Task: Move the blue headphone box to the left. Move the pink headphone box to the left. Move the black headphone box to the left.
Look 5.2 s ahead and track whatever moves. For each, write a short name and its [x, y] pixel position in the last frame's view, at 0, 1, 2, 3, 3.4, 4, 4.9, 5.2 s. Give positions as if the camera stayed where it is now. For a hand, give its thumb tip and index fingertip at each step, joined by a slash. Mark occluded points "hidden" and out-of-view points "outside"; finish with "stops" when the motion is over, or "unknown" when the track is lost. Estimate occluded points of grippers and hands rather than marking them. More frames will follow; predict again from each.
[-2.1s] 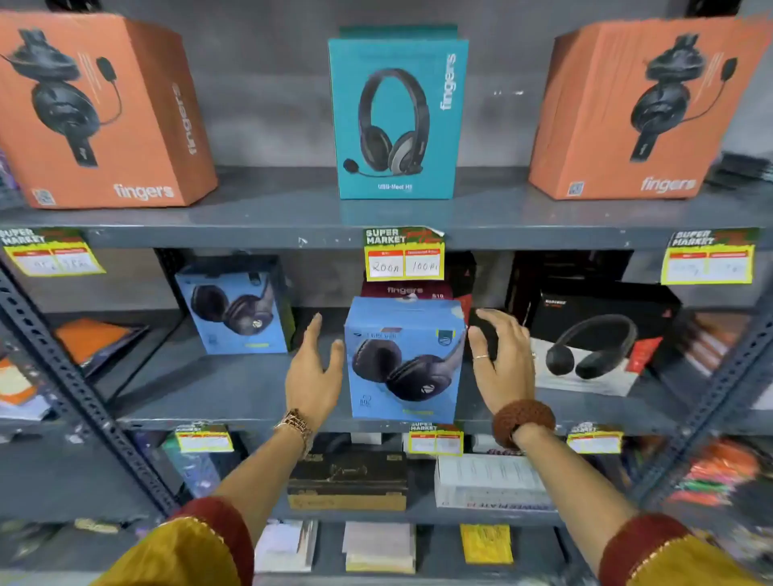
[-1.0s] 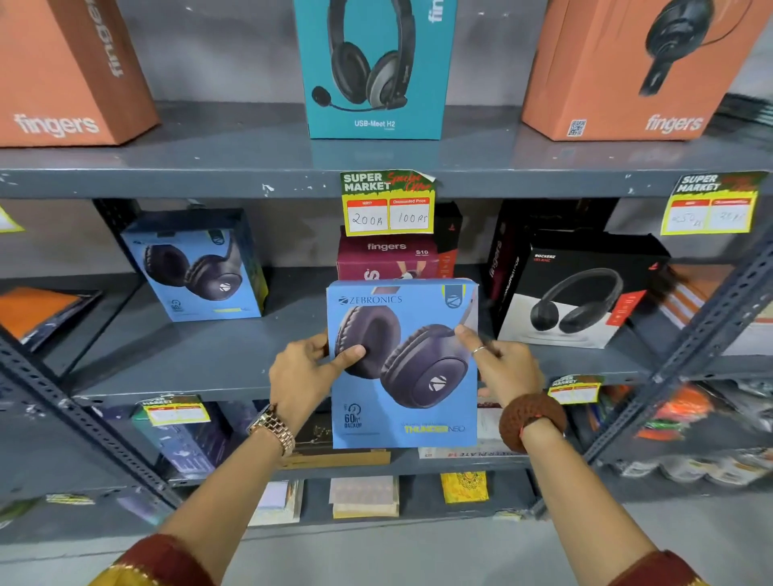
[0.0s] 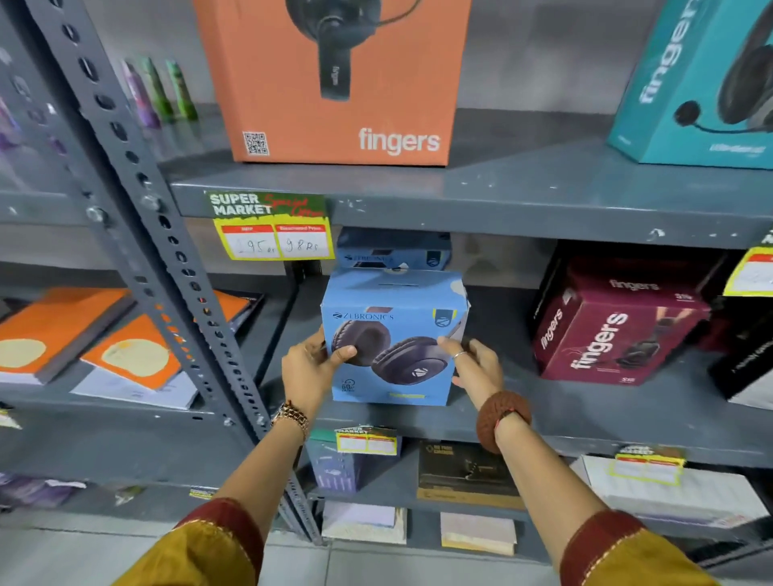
blue Zebronics headphone box: [393, 340] [367, 340] stops
pink Fingers headphone box: [614, 324] [614, 324] [679, 391] [519, 360] [511, 349] [489, 353] stops
black and white Rockerz headphone box: [749, 365] [749, 365] [749, 365] [749, 365] [749, 365] [749, 365] outside outside
left hand: [360, 345]/[349, 328] [523, 411]/[514, 393] [629, 379]/[607, 350] [499, 410]/[480, 363] [508, 416]/[471, 376] [753, 412]/[711, 372] outside outside
right hand: [439, 338]/[445, 349] [675, 414]/[683, 395] outside/[769, 353] [596, 371]/[594, 351] [601, 370]/[599, 345] outside outside outside

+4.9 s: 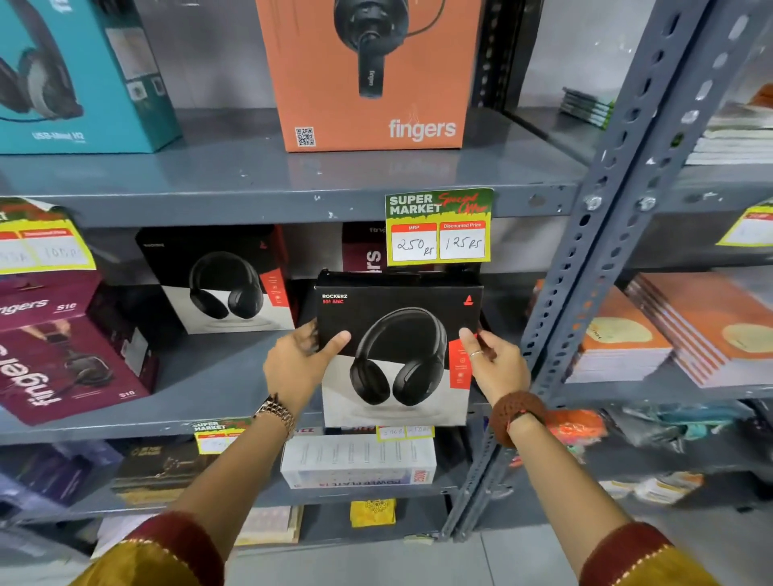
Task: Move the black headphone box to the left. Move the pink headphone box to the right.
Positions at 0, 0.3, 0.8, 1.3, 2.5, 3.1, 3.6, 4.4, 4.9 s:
pink Fingers headphone box: [63, 350] [63, 350] [63, 350] [63, 350] [62, 352] [202, 424] [385, 344] [391, 327] [404, 325]
black and white Rockerz headphone box: [396, 352] [389, 393] [261, 362] [203, 325] stops
left hand: [345, 326]/[329, 324] [323, 363]/[310, 365] [192, 353]/[182, 344] [152, 331]/[139, 306] outside [42, 485]/[97, 446] [314, 343]/[347, 327] [328, 318]/[355, 308] [295, 337]/[292, 324]
right hand: [467, 329]/[469, 333] [461, 348]/[467, 373] [326, 332]/[338, 338] [255, 318]/[282, 310] [45, 324]/[84, 314] [266, 396]/[241, 400] [485, 321]/[457, 323] [488, 308]/[459, 312] [476, 319]/[470, 308]

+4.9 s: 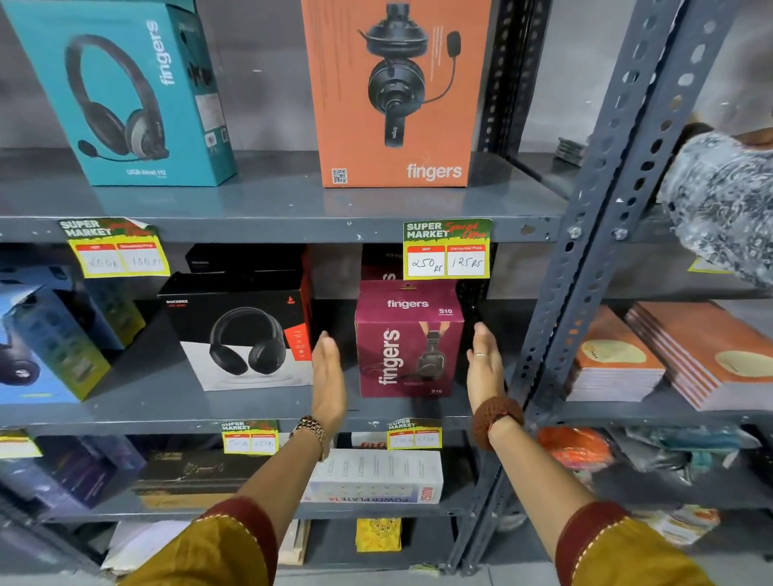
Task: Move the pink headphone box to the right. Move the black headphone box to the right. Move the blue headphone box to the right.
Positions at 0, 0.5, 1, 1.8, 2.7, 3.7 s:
black and white Rockerz headphone box: [240, 331] [240, 331] [216, 333] [209, 334] [107, 336] [107, 336]
left hand: [322, 340]/[318, 332] [126, 327]/[134, 325] [115, 306]/[159, 309] [105, 306]/[152, 308] outside outside
right hand: [478, 330]/[474, 322] [315, 305]/[319, 298] [279, 287]/[300, 300] [291, 292]/[299, 305] outside/[26, 317] outside

